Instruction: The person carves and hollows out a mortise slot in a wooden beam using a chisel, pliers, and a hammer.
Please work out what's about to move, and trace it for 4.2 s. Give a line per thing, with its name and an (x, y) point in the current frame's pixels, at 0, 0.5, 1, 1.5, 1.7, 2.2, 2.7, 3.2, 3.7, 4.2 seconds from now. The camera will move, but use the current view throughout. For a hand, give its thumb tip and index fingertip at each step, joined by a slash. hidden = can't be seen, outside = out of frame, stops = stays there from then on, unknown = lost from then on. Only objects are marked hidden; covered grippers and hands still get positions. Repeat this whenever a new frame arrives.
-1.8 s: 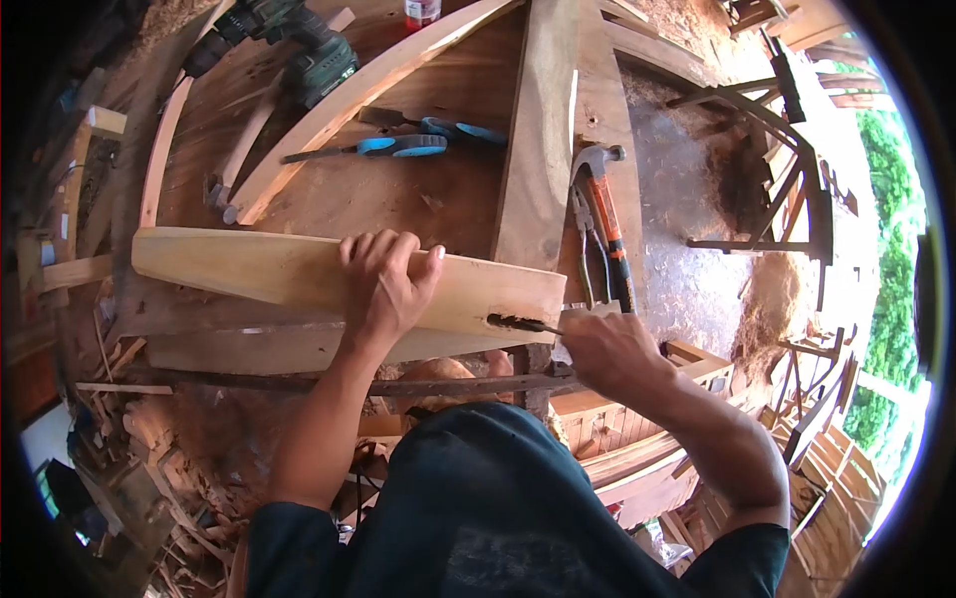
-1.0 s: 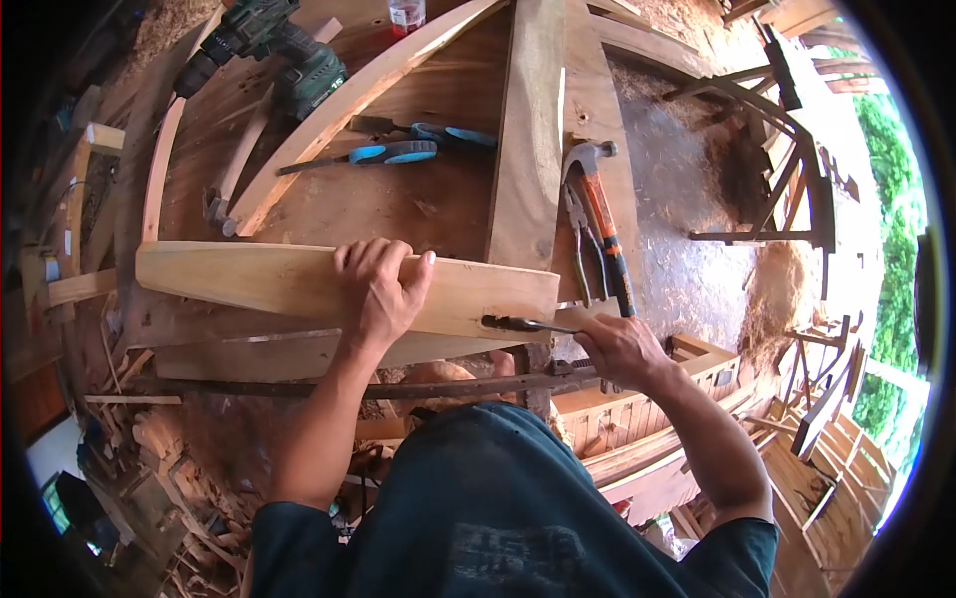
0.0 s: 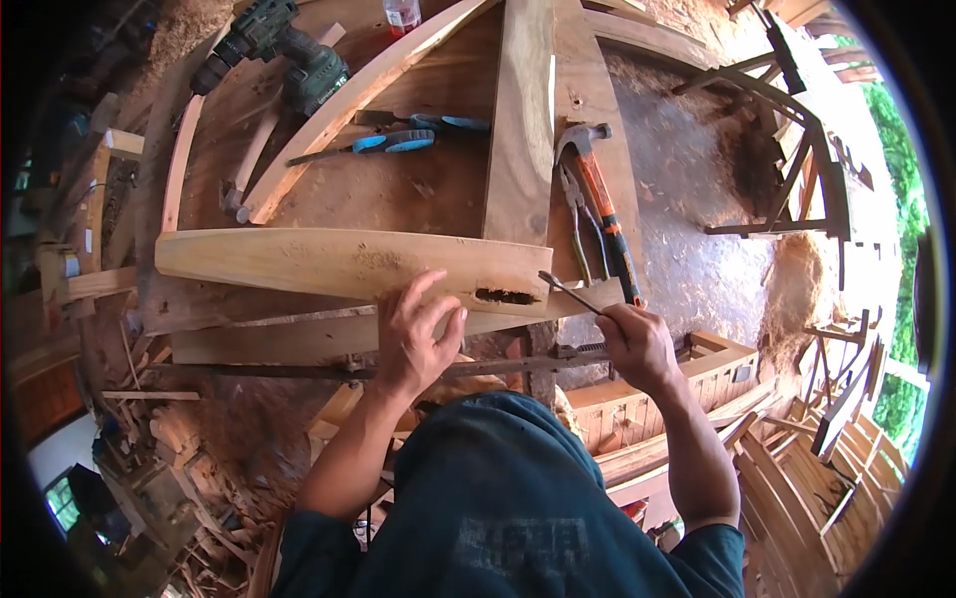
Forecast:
small metal wrench: (580, 299) (502, 194) (426, 177) stops
pliers: (583, 221) (582, 217) (581, 212) (575, 240) (580, 234) (566, 227) stops
narrow chisel with blue and black handle: (363, 145) (363, 145) (363, 145) (363, 145) (363, 145) (363, 145) (420, 182) (523, 344) (483, 308) (548, 329)
left hand: (458, 314)/(452, 305) (458, 320)/(452, 313) (498, 325)/(495, 299) (516, 323)/(509, 306) (514, 321)/(508, 308) (414, 180)/(422, 168) (419, 199)/(416, 167) (580, 382)/(575, 370) (558, 390)/(549, 379) (610, 360)/(596, 336)
right hand: (603, 321)/(605, 321) (535, 217)/(538, 204) (579, 265)/(589, 244) (583, 253)/(575, 252) (569, 264)/(577, 258) (592, 289)/(603, 272) (635, 335)/(645, 305) (510, 507)/(533, 463) (399, 371)/(404, 350) (620, 375)/(625, 351)

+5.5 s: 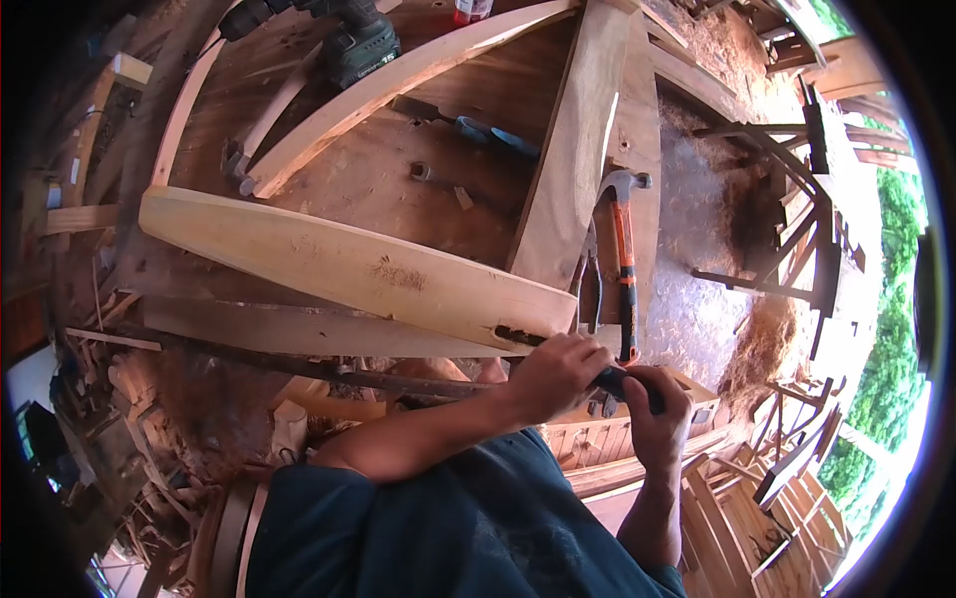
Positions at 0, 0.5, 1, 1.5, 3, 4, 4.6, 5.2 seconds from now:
narrow chisel with blue and black handle: (590, 368) (616, 384) (593, 374) (627, 372) (658, 363) (551, 416) (564, 395) (448, 357)
left hand: (596, 385)/(600, 363) (652, 403)/(652, 384) (608, 381)/(612, 368) (659, 388)/(661, 377) (469, 285)/(438, 229) (549, 389)/(498, 363) (343, 267)/(311, 288) (349, 259)/(312, 292)
right hand: (623, 383)/(631, 375) (681, 408)/(671, 400) (621, 386)/(632, 379) (694, 400)/(664, 390) (713, 386)/(697, 388) (584, 419)/(599, 383) (546, 392)/(544, 389) (385, 364)/(413, 354)

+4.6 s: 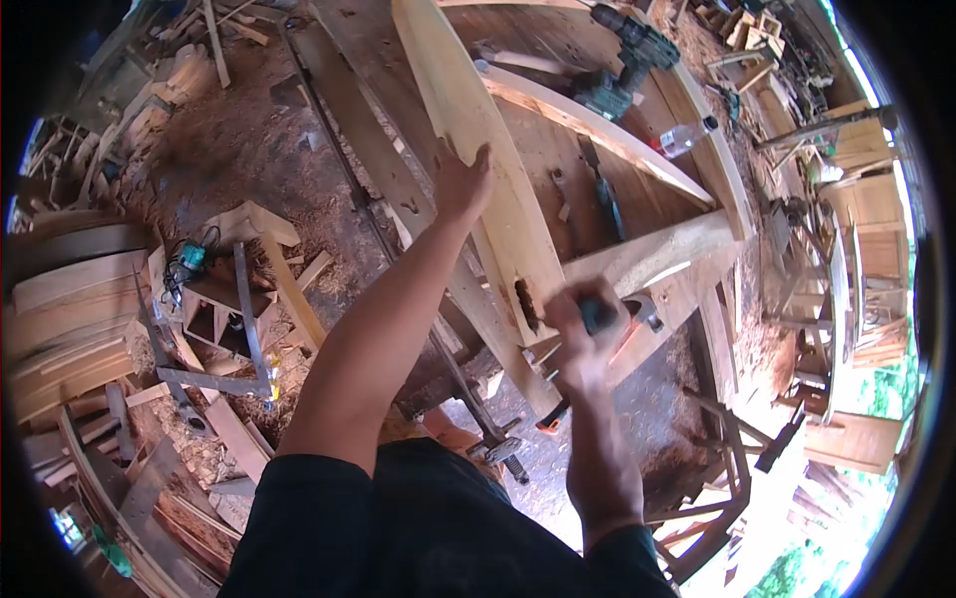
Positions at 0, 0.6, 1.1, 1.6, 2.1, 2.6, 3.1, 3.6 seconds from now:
narrow chisel with blue and black handle: (575, 312) (517, 233) (577, 214) (557, 362) (552, 263) (526, 253) (659, 437) (670, 500)
left hand: (486, 152)/(442, 143) (498, 152)/(446, 142) (499, 149)/(446, 143) (497, 147)/(447, 142) (494, 147)/(442, 140) (498, 148)/(451, 147) (571, 348)/(579, 291) (635, 512)/(626, 507)
right hand: (555, 312)/(557, 306) (482, 191)/(495, 212) (552, 146)/(565, 172) (552, 400)/(565, 386) (526, 236)/(539, 248) (496, 197)/(506, 215) (653, 411)/(655, 415) (698, 480)/(690, 483)

